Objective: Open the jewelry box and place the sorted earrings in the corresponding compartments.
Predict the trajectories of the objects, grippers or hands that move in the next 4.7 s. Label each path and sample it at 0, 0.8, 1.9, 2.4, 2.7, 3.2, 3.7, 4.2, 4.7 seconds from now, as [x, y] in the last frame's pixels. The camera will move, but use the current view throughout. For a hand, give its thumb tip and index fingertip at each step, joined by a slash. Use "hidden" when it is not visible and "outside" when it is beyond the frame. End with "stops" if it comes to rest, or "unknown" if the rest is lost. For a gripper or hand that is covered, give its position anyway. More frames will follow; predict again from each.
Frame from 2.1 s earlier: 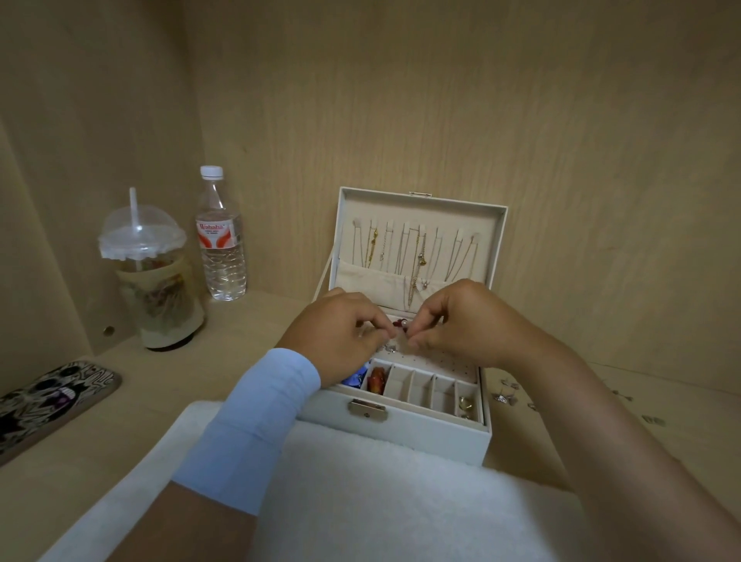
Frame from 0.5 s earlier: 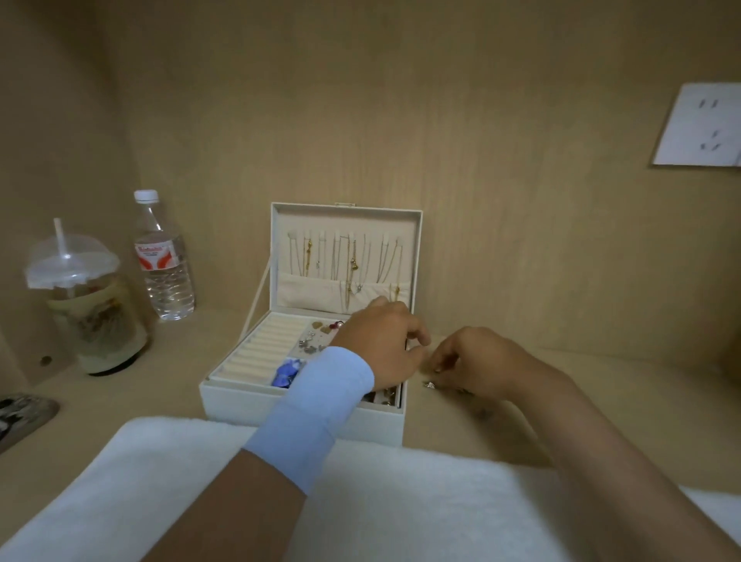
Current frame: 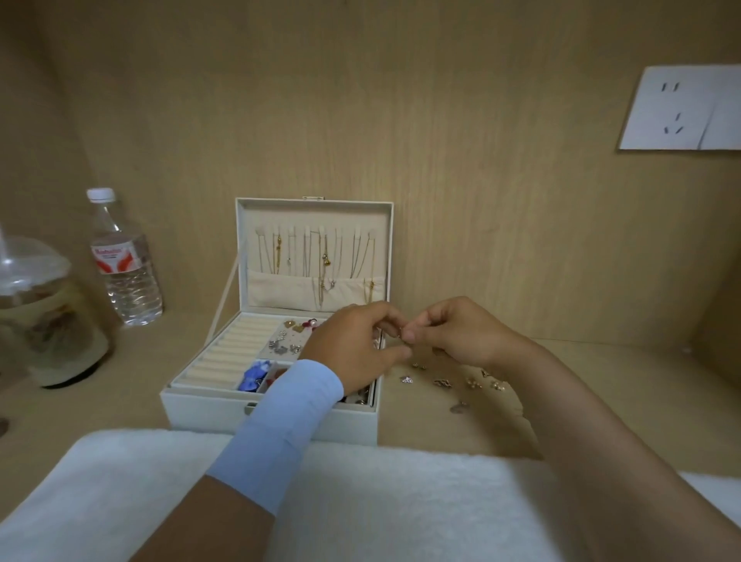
small silver crystal earring: [406, 379] [401, 366] [303, 292] [307, 305] [322, 345] stops
silver butterfly earring: [404, 334] hidden hidden hidden hidden hidden [299, 307] [321, 338] [325, 354]
left hand: [409, 348]/[408, 330] [382, 328]/[382, 325] [300, 295]/[305, 294] [303, 307]/[307, 310] [287, 299]/[296, 301] [282, 308]/[296, 295] [295, 311]/[292, 298] [310, 333]/[315, 329] [318, 342]/[323, 340]
right hand: [406, 335]/[405, 339] [407, 361]/[406, 370] [300, 294]/[301, 286] [313, 310]/[307, 297] [320, 347]/[320, 338] [313, 344]/[318, 349] [303, 319]/[294, 297] [323, 340]/[317, 332] [322, 348]/[326, 357]

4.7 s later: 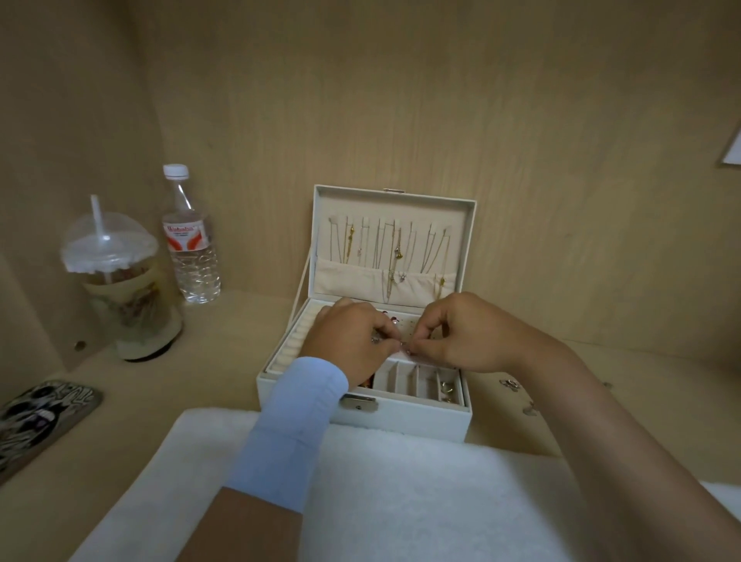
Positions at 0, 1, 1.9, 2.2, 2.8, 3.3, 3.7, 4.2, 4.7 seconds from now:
tiny silver stud earring: hidden hidden hidden hidden [505, 285] [418, 266] [403, 263] [368, 312] [360, 320]
left hand: [401, 337]/[405, 335] [505, 341]/[508, 336] [488, 317]/[486, 326] [501, 304]/[502, 308] [493, 290]/[493, 291] [409, 266]/[415, 272] [396, 265]/[403, 270] [364, 267]/[363, 273] [367, 265]/[366, 272]
right hand: [409, 344]/[412, 353] [518, 390]/[509, 376] [496, 362]/[490, 361] [509, 323]/[507, 328] [497, 289]/[496, 284] [413, 272]/[412, 263] [403, 268]/[405, 262] [369, 310]/[368, 310] [363, 317]/[367, 322]

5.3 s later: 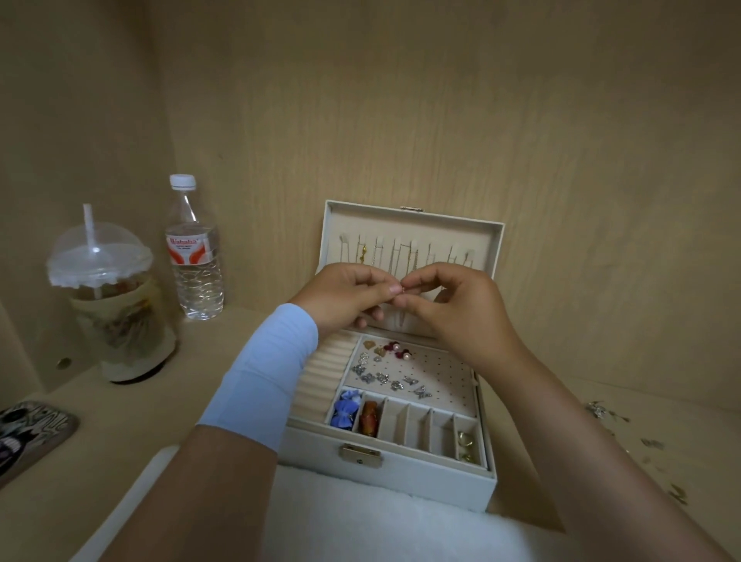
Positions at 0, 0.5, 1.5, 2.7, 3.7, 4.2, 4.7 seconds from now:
tiny silver stud earring: [399, 292] [396, 297] [362, 356] [373, 362] stops
pair of pearl earrings: [536, 376] [536, 376] [536, 376] [544, 375] [514, 349] [437, 366] [390, 389]
left hand: [400, 286]/[404, 289] [391, 293]/[401, 303] [348, 352]/[359, 348] [534, 368]/[537, 367] [510, 338]/[523, 342] [435, 357]/[438, 355] [387, 365]/[395, 360]
right hand: [396, 299]/[402, 285] [399, 301]/[398, 293] [374, 360]/[370, 362] [554, 382]/[529, 370] [515, 355]/[515, 351] [452, 382]/[447, 370] [399, 412]/[387, 401]

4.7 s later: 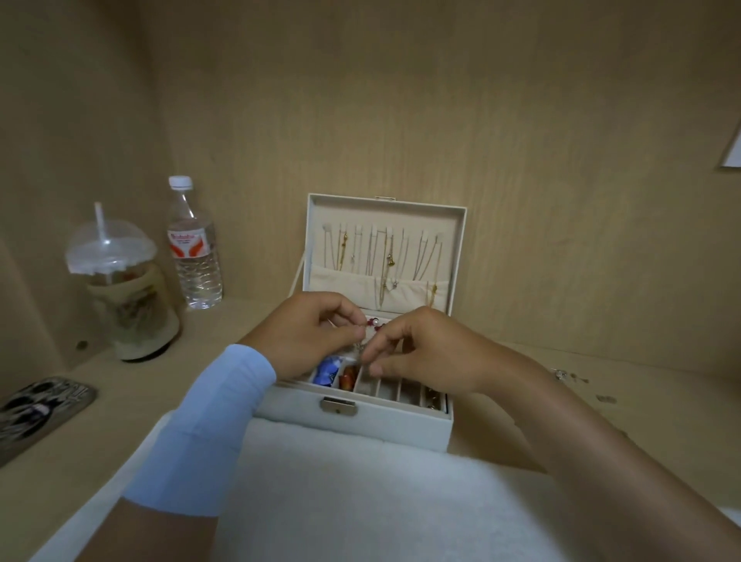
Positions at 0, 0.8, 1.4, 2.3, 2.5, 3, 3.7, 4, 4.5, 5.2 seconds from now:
pair of pearl earrings: [365, 352] [368, 384] stops
pair of silver heart earrings: [502, 396] [502, 396] [502, 396] [502, 396] [497, 404] [476, 353] [401, 357] [415, 342] [409, 378] [409, 386]
left hand: [361, 331]/[367, 326] [366, 337]/[367, 342] [518, 375]/[520, 373] [496, 374]/[491, 384] [489, 350]/[489, 364] [480, 333]/[479, 347] [399, 336]/[408, 337] [411, 342]/[414, 336] [414, 344]/[411, 346] [534, 428]/[520, 408]
right hand: [370, 369]/[360, 361] [376, 356]/[363, 350] [550, 401]/[538, 400] [507, 392]/[506, 391] [501, 400]/[497, 386] [501, 410]/[499, 406] [416, 367]/[413, 361] [420, 348]/[415, 342] [415, 376]/[409, 373] [543, 427]/[526, 411]

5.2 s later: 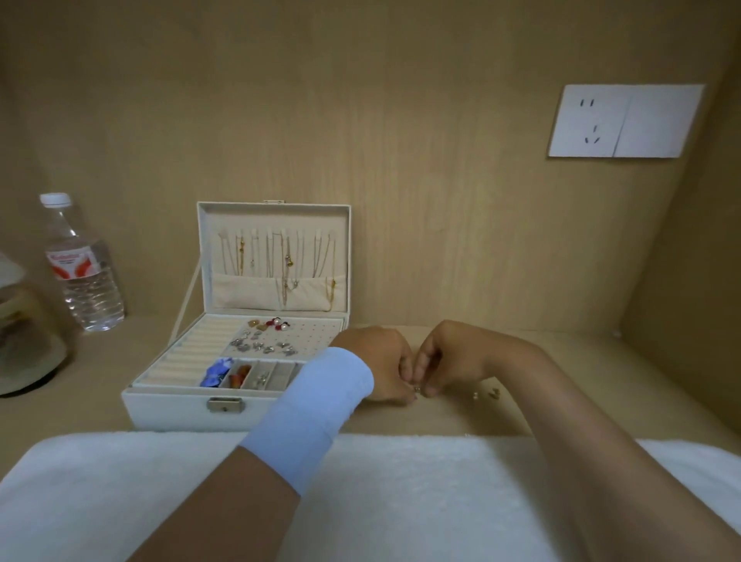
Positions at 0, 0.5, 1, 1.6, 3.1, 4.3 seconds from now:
silver bow earring: [416, 387] [419, 381] [408, 343] [289, 295] [300, 343] [306, 347]
silver bow earring: hidden hidden [403, 346] hidden [273, 305] [287, 305]
left hand: [416, 396]/[407, 381] [422, 392]/[410, 388] [403, 349]/[400, 351] [283, 296]/[288, 292] [270, 302]/[269, 304] [283, 298]/[290, 300]
right hand: [427, 395]/[415, 383] [422, 382]/[415, 377] [413, 345]/[402, 346] [286, 285]/[283, 295] [298, 345]/[298, 343] [286, 313]/[285, 294]

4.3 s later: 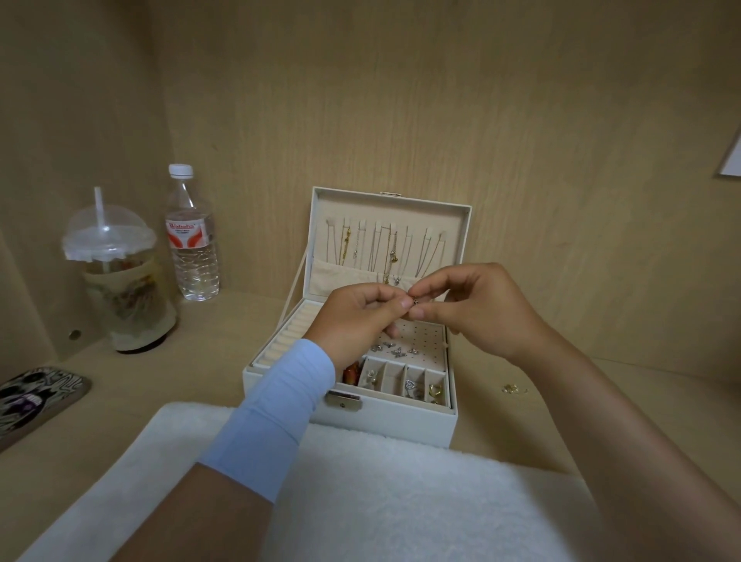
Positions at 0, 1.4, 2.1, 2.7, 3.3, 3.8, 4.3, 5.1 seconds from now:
silver bow earring: [410, 306] hidden [424, 358] stops
gold dangling earring: [509, 389] [509, 389] [519, 378] [523, 367] [505, 343] [445, 306] [397, 275] [391, 262]
gold dangling earring: hidden [569, 403] hidden hidden [532, 352] [473, 294] [414, 262] [416, 274]
left hand: [408, 298]/[415, 302] [429, 340]/[440, 335] [520, 394]/[511, 381] [534, 377]/[527, 375] [514, 342]/[516, 338] [454, 293]/[464, 292] [401, 268]/[408, 269] [406, 268]/[405, 270]
right hand: [412, 314]/[412, 295] [486, 336]/[481, 338] [519, 388]/[517, 387] [559, 405]/[553, 392] [523, 348]/[513, 350] [472, 288]/[466, 291] [413, 261]/[405, 263] [412, 258]/[405, 274]

